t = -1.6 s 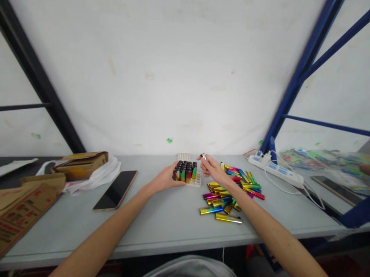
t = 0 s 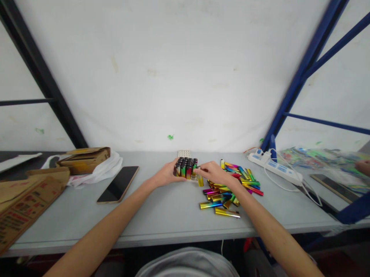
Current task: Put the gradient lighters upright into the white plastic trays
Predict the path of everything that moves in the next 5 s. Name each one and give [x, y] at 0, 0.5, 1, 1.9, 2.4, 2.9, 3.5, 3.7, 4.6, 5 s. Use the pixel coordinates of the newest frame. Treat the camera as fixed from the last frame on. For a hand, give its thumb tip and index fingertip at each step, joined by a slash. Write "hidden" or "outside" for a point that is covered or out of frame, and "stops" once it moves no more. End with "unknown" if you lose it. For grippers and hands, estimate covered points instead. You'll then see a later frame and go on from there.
silver-gold gradient lighter: [223, 164] [223, 164] [218, 161] [209, 155] [204, 162] [206, 160] [196, 171] [196, 171] hidden hidden
right hand: [195, 170]/[204, 178] [193, 171]/[197, 173] [202, 162]/[206, 165] [204, 154]/[203, 159] [199, 162]/[206, 169] [201, 160]/[207, 168] [195, 170]/[202, 175] [196, 171]/[200, 176] [206, 163]/[207, 167] [229, 165]/[231, 167]

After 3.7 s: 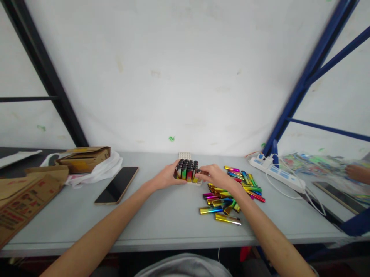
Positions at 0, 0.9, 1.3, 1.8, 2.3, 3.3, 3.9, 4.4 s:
purple-gold gradient lighter: [232, 169] [232, 168] [232, 168] [208, 163] [208, 163] [210, 165] [202, 168] [198, 169]
left hand: [187, 182]/[187, 163] [187, 183]/[186, 162] [186, 183]/[186, 162] [189, 184]/[185, 155] [188, 183]/[187, 160] stops
right hand: [196, 174]/[201, 179] [207, 166]/[208, 170] [230, 169]/[232, 170] [207, 161]/[209, 162] [204, 159]/[203, 163] [202, 162]/[207, 171] [198, 165]/[201, 171] [197, 170]/[199, 171]

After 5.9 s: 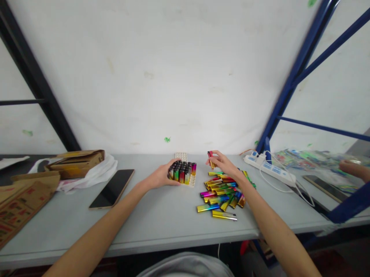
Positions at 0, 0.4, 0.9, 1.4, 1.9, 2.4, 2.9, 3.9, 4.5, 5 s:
red-gold gradient lighter: [211, 159] [206, 160] [205, 164] [206, 164] [201, 165] [194, 171] stops
right hand: [211, 159]/[209, 156] [202, 157]/[202, 163] [199, 163]/[204, 170] [200, 162]/[204, 170] [196, 164]/[197, 168] [194, 169]/[195, 173] [197, 172]/[199, 175] [207, 162]/[205, 162] [200, 157]/[204, 166] [200, 161]/[205, 170]

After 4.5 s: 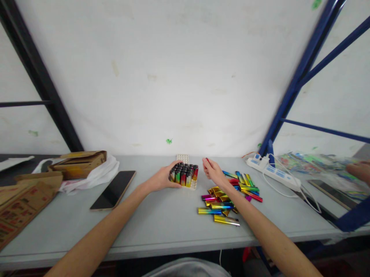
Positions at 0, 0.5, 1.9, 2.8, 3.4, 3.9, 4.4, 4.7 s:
red-gold gradient lighter: [208, 162] [208, 166] [197, 173] stops
blue-gold gradient lighter: [230, 175] [230, 175] [230, 175] [221, 160] [208, 163] [207, 166] [207, 163] [202, 173]
right hand: [202, 159]/[206, 168] [202, 163]/[207, 172] [195, 174]/[198, 173] [218, 159]/[218, 160] [202, 160]/[206, 169] [200, 162]/[205, 172] [202, 161]/[204, 167] [199, 170]/[202, 173]

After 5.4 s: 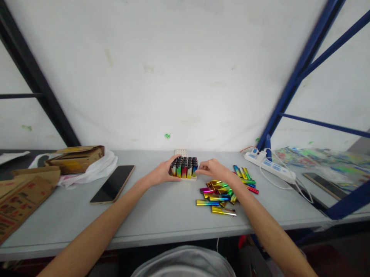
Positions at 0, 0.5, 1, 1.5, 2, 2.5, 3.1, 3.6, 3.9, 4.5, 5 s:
silver-gold gradient lighter: [224, 211] [223, 211] [218, 191] [216, 167] [206, 157] [205, 159] [203, 162] [201, 158] [197, 170] [194, 169] [193, 169]
blue-gold gradient lighter: [208, 203] [208, 203] [204, 185] [202, 187] stops
pile of gradient lighters: [228, 187] [228, 185] [228, 179] stops
right hand: [196, 172]/[201, 175] [219, 213]/[213, 198] [219, 194]/[216, 191] [213, 165]/[212, 168] [206, 148]/[201, 158] [199, 156]/[205, 167] [197, 159]/[203, 170] [199, 158]/[198, 164] [194, 169]/[197, 171] [192, 174]/[194, 175] [193, 174]/[190, 166]

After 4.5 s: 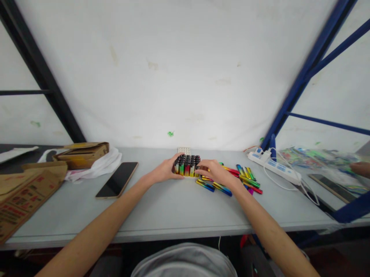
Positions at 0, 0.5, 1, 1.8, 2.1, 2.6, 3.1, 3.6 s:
white plastic tray with lighters: [186, 168] [185, 169] [174, 166] [175, 158] [182, 152] [185, 148] stops
empty white plastic tray: [184, 150] [184, 150] [183, 150] [201, 144] [207, 143] [181, 181] [183, 175] [185, 185]
silver-gold gradient lighter: [197, 167] [196, 167] [184, 166] [184, 158] [191, 152] [193, 147] stops
left hand: [184, 178]/[184, 154] [182, 178]/[183, 155] [169, 177]/[171, 157] [171, 167]/[169, 143] [180, 159]/[174, 138] [179, 157]/[175, 144] [196, 189]/[194, 181] [175, 195]/[190, 177]
right hand: [195, 172]/[197, 173] [196, 172]/[193, 164] [186, 154]/[187, 156] [205, 148]/[204, 148] [213, 150]/[211, 150] [183, 196]/[183, 191] [224, 143]/[231, 154] [227, 148]/[232, 159]

